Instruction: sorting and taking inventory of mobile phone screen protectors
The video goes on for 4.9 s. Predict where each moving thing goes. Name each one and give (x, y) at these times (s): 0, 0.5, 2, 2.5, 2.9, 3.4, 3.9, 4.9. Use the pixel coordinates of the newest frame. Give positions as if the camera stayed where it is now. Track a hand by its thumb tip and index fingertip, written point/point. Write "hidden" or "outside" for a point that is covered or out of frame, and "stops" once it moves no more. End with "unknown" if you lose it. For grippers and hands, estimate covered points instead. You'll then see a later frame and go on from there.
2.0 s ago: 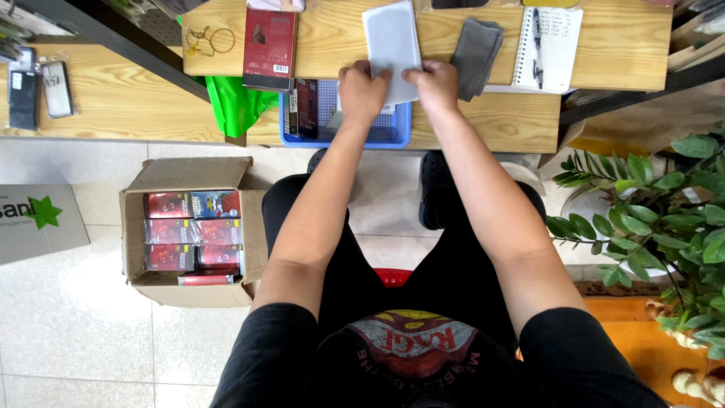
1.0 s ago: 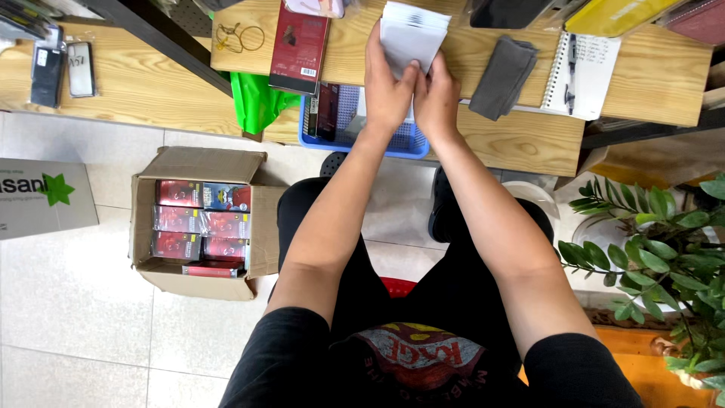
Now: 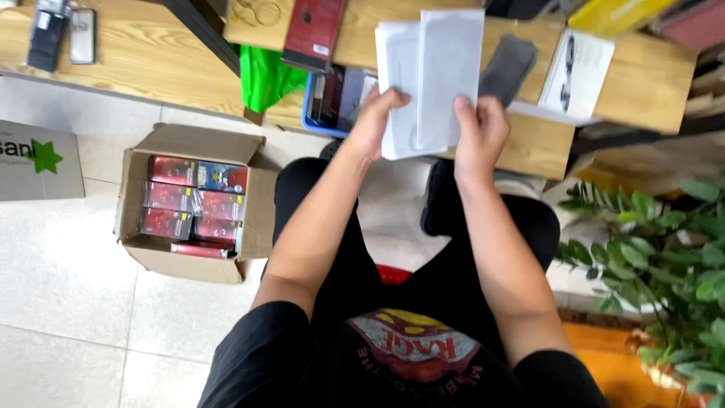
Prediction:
stack of white-sleeved screen protectors: (431, 84) (448, 83) (454, 81) (441, 85) (453, 80) (451, 78) (449, 82) (457, 80)
left hand: (410, 100)/(408, 82) (435, 109)/(435, 79) (404, 111)/(414, 83) (429, 99)/(427, 77) (411, 97)/(416, 81) (397, 93)/(402, 82) (419, 96)/(415, 75) (411, 81)/(417, 69)
right hand: (463, 99)/(469, 108) (473, 90)/(479, 97) (491, 92)/(494, 75) (466, 104)/(467, 86) (494, 95)/(497, 75) (494, 90)/(500, 69) (480, 98)/(488, 78) (482, 96)/(487, 75)

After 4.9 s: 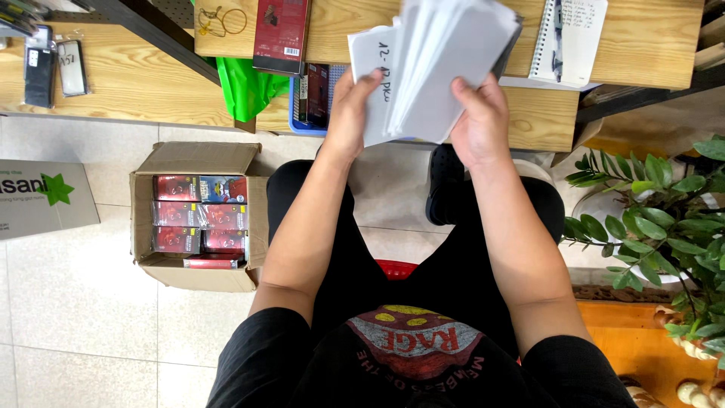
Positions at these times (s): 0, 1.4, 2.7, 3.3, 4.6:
stack of white-sleeved screen protectors: (428, 68) (412, 17) (391, 86) (392, 89) (410, 81)
left hand: (380, 76)/(386, 62) (410, 34)/(393, 13) (376, 85)/(403, 76) (381, 99)/(386, 77) (397, 95)/(392, 68)
right hand: (456, 82)/(461, 58) (413, 36)/(436, 7) (419, 84)/(439, 61) (452, 78)/(460, 99) (445, 76)/(458, 90)

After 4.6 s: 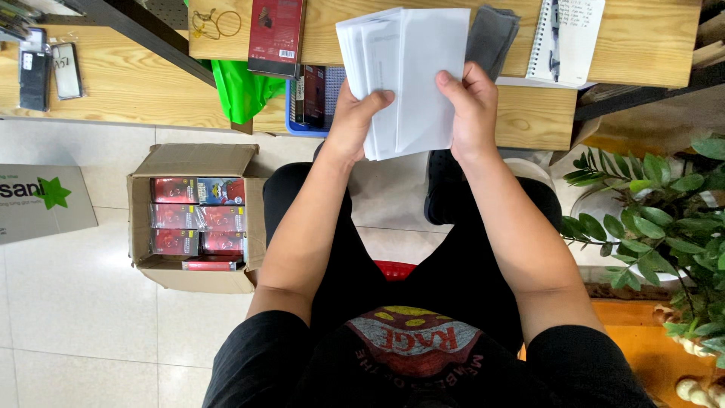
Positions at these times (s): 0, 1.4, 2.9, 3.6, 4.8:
right hand: (440, 76)/(454, 90) (440, 73)/(441, 69) (431, 78)/(430, 68) (438, 71)/(439, 51) (437, 74)/(434, 57)

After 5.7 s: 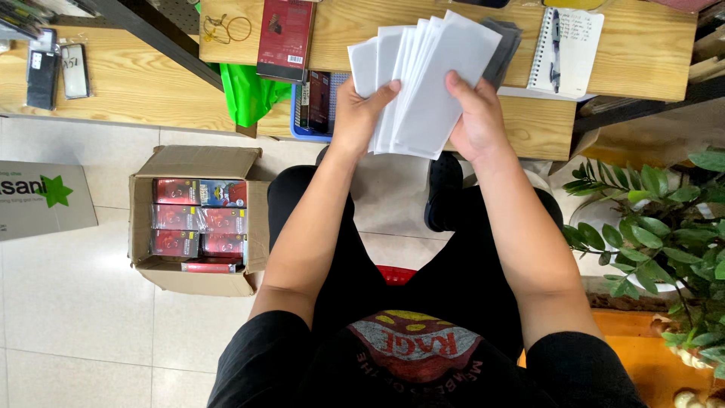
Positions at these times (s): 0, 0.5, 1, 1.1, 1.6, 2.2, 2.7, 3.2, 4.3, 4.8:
stack of white-sleeved screen protectors: (421, 86) (420, 54) (419, 25) (418, 28) (425, 80) (450, 269) (422, 386) (453, 346) (463, 311) (442, 331)
red screen protector box: (285, 39) (285, 39) (285, 39) (285, 39) (278, 26) (356, 261) (375, 339) (379, 405) outside outside
left hand: (397, 84)/(394, 74) (404, 56)/(393, 41) (411, 46)/(397, 17) (412, 45)/(396, 22) (327, 60)/(274, 23) (358, 290)/(323, 260) (379, 356)/(332, 342) (380, 360)/(352, 331) (401, 371)/(394, 341) (398, 364)/(392, 338)
right hand: (452, 76)/(445, 61) (423, 62)/(425, 48) (410, 46)/(432, 13) (412, 48)/(435, 20) (421, 97)/(435, 71) (437, 285)/(456, 240) outside/(445, 375) (464, 370)/(459, 343) (454, 336)/(469, 308) (432, 356)/(443, 332)

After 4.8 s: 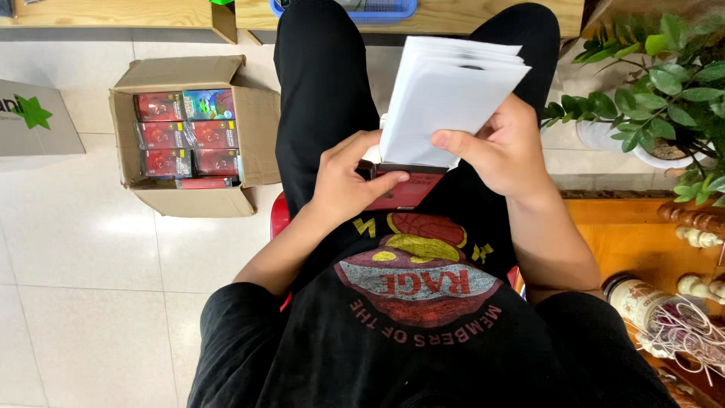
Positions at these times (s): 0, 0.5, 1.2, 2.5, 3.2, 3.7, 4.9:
stack of white-sleeved screen protectors: (447, 100) (422, 121) (398, 158) (394, 147) hidden hidden hidden
red screen protector box: (406, 184) (403, 186) (400, 185) (390, 172) (394, 170) (395, 171) (355, 88)
left hand: (401, 173)/(394, 137) (400, 178)/(381, 130) (399, 182)/(387, 131) (384, 165)/(364, 147) (374, 155)/(381, 144) (379, 162)/(384, 151) (325, 72)/outside
right hand: (437, 135)/(448, 101) (426, 151)/(464, 70) (415, 152)/(410, 156) (429, 147)/(422, 138) (423, 150)/(424, 141) (425, 156)/(425, 152) (431, 110)/(423, 97)

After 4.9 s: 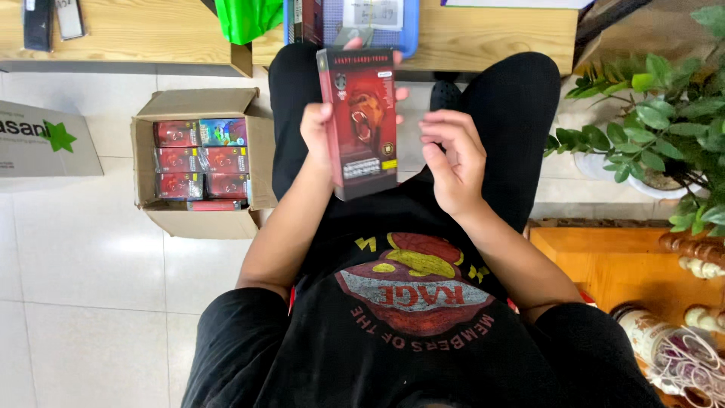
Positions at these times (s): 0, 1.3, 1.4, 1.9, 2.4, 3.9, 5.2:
red screen protector box: (360, 122) (362, 82) (360, 82) (359, 100) (378, 134) (384, 143) (352, 118)
grey cleaning cloth: hidden outside outside (417, 112) (374, 100) (410, 85) (342, 129)
left hand: (335, 108)/(358, 42) (323, 44)/(376, 29) (319, 43)/(374, 28) (311, 57)/(352, 43) (337, 94)/(370, 88) (371, 181)/(383, 113) (320, 84)/(327, 60)
right hand: (428, 143)/(421, 131) outside outside (408, 115)/(426, 93) (371, 131)/(353, 109) (425, 85)/(421, 82) (355, 147)/(338, 137)

